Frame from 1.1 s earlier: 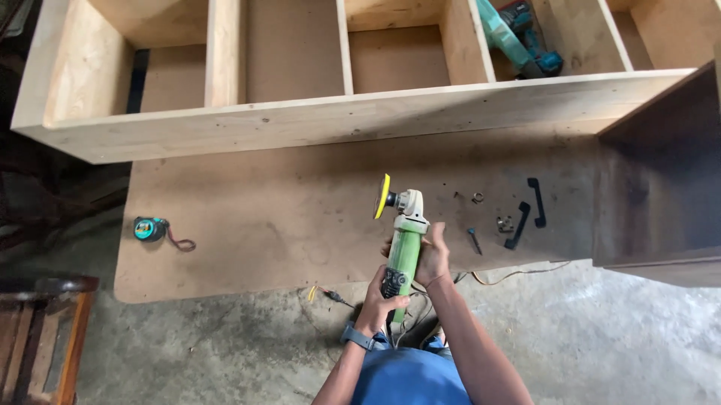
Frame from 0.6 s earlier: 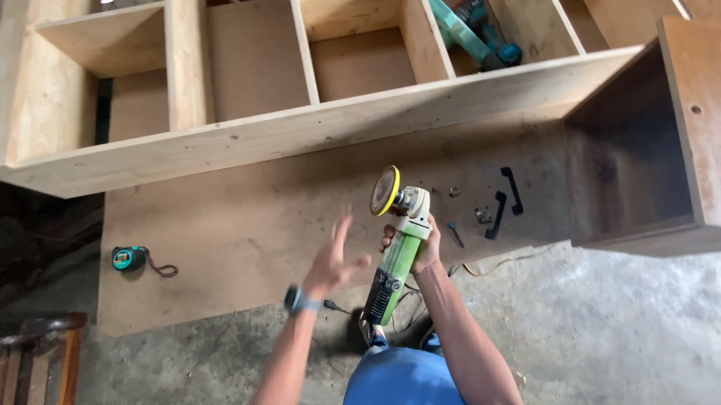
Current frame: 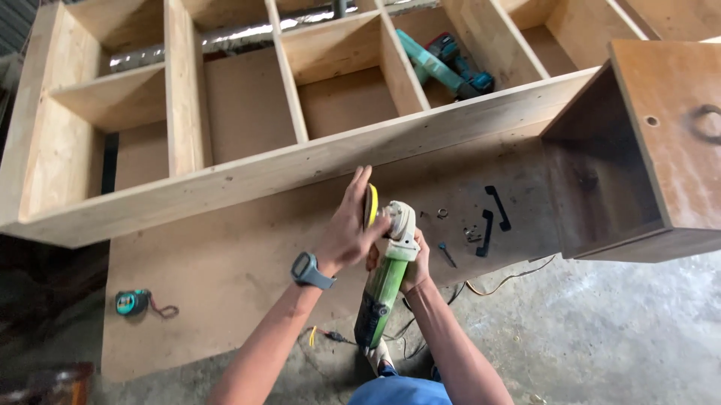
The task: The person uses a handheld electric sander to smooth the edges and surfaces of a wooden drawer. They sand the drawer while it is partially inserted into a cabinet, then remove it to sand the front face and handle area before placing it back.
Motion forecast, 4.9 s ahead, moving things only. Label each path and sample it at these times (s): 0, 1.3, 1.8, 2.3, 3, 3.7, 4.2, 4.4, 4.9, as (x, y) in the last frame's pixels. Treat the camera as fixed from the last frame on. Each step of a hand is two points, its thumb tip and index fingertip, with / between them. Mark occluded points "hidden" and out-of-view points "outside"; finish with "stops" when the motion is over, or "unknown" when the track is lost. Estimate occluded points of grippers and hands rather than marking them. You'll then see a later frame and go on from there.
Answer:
green angle grinder: (386, 278) (397, 271) (398, 280) (392, 281) (388, 279) (379, 282) (389, 284) (399, 281) (363, 264)
yellow-rimmed sanding disc pad: (371, 206) (442, 197) (444, 206) (430, 204) (432, 197) (413, 215) (357, 245) (344, 316) (329, 315)
left hand: (392, 219)/(370, 165) (403, 192)/(388, 233) (372, 160)/(368, 170) (408, 172)/(382, 155) (428, 230)/(431, 180) (430, 205)/(415, 170) (365, 211)/(364, 221) (389, 302)/(363, 302) (369, 295)/(345, 299)
right hand: (407, 225)/(378, 242) (424, 226)/(408, 228) (420, 234)/(412, 246) (411, 242)/(401, 247) (404, 238)/(392, 244) (399, 239)/(383, 244) (409, 241)/(389, 226) (407, 240)/(382, 227) (372, 234)/(359, 239)

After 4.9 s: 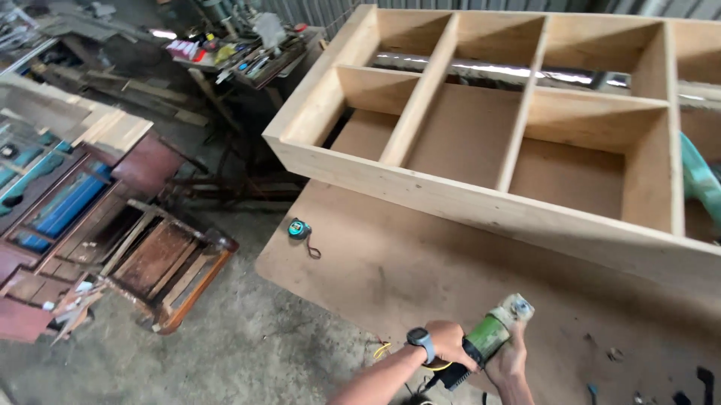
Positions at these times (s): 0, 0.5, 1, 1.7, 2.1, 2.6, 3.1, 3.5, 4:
green angle grinder: (487, 336) (490, 314) (499, 316) (485, 309) stops
yellow-rimmed sanding disc pad: (438, 361) (452, 348) (371, 338) outside outside outside outside outside outside
left hand: (481, 372)/(451, 355) (481, 345)/(465, 330) (359, 316)/(357, 319) outside outside outside outside outside outside
right hand: (515, 316)/(496, 309) (478, 308)/(492, 319) (486, 296)/(510, 317) outside outside outside outside outside outside

